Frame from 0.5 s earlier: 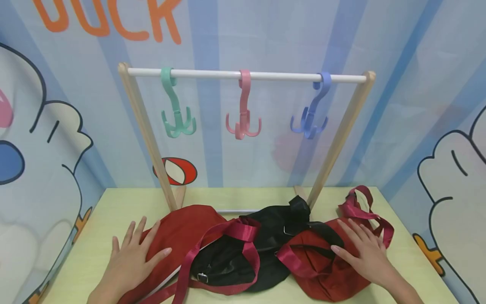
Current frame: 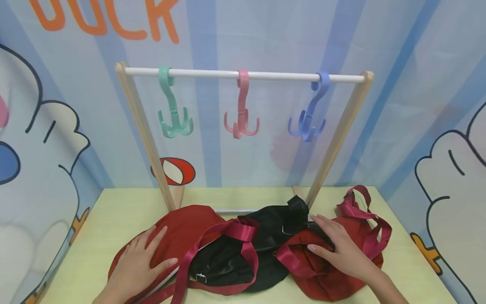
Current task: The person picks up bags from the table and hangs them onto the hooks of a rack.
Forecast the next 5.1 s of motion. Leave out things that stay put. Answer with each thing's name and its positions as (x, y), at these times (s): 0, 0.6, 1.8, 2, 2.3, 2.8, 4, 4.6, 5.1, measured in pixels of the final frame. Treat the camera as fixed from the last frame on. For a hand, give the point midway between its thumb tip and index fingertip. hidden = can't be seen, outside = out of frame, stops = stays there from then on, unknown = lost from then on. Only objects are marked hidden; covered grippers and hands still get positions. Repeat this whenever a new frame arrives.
left hand: (177, 237) (187, 252) (194, 262) (195, 264) (196, 269) (196, 269) (194, 275) (193, 275) (189, 275)
right hand: (305, 225) (276, 236) (252, 246) (251, 248) (249, 249) (253, 259) (249, 251) (250, 257) (249, 260)

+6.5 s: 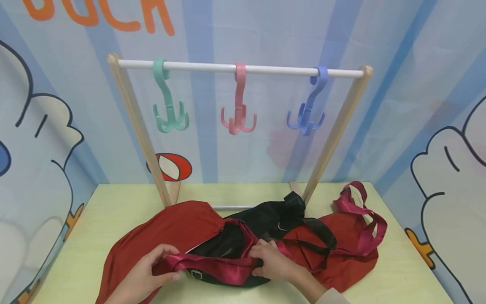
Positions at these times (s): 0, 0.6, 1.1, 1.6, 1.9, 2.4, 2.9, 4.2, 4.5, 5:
red waist bag with white zipper: (159, 240) (161, 237) (165, 237) (166, 236) (167, 235) (168, 235) (168, 234) (171, 235) stops
left hand: (185, 254) (186, 246) (185, 235) (183, 229) (189, 231) (196, 226) (196, 224) (183, 211) (178, 206) (174, 200)
right hand: (250, 262) (252, 252) (252, 241) (250, 232) (246, 237) (234, 247) (238, 251) (257, 217) (261, 214) (260, 209)

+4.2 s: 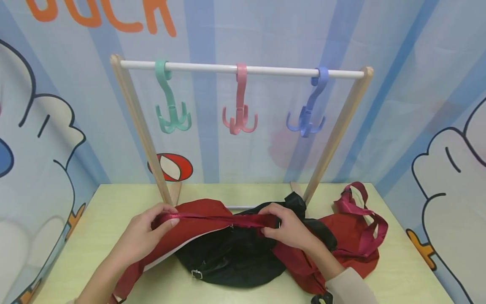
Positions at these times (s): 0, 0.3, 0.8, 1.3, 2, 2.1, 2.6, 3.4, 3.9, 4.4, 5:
red waist bag with white zipper: (172, 235) (172, 234) (173, 233) (175, 232) (177, 229) (177, 229) (177, 228) (176, 224) (176, 222) (174, 221) (173, 221)
left hand: (184, 211) (180, 206) (175, 200) (176, 199) (177, 194) (176, 193) (173, 192) (166, 186) (164, 176) (160, 170) (156, 162)
right hand: (258, 217) (262, 214) (261, 209) (259, 204) (252, 202) (252, 203) (250, 197) (246, 192) (243, 183) (240, 176) (239, 171)

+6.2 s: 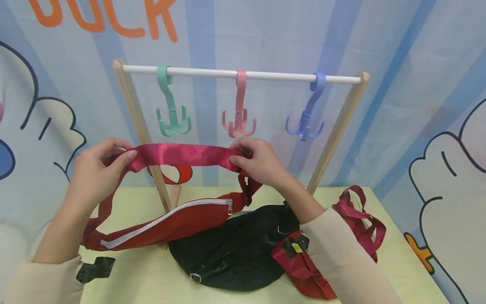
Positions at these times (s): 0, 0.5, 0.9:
right hand: (230, 156) (228, 152) (226, 147)

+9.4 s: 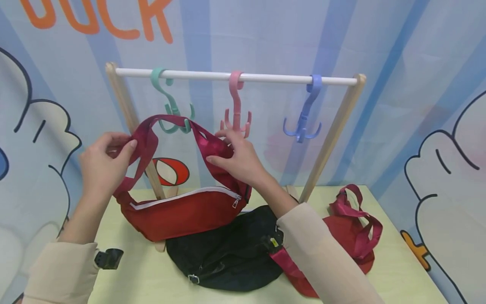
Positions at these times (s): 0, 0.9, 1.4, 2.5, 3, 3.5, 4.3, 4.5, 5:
left hand: (141, 140) (137, 140) (149, 147) (190, 175) (210, 196) (226, 219) (235, 243) (233, 248) (230, 253)
right hand: (214, 147) (228, 150) (242, 157) (263, 181) (264, 194) (255, 213) (243, 239) stops

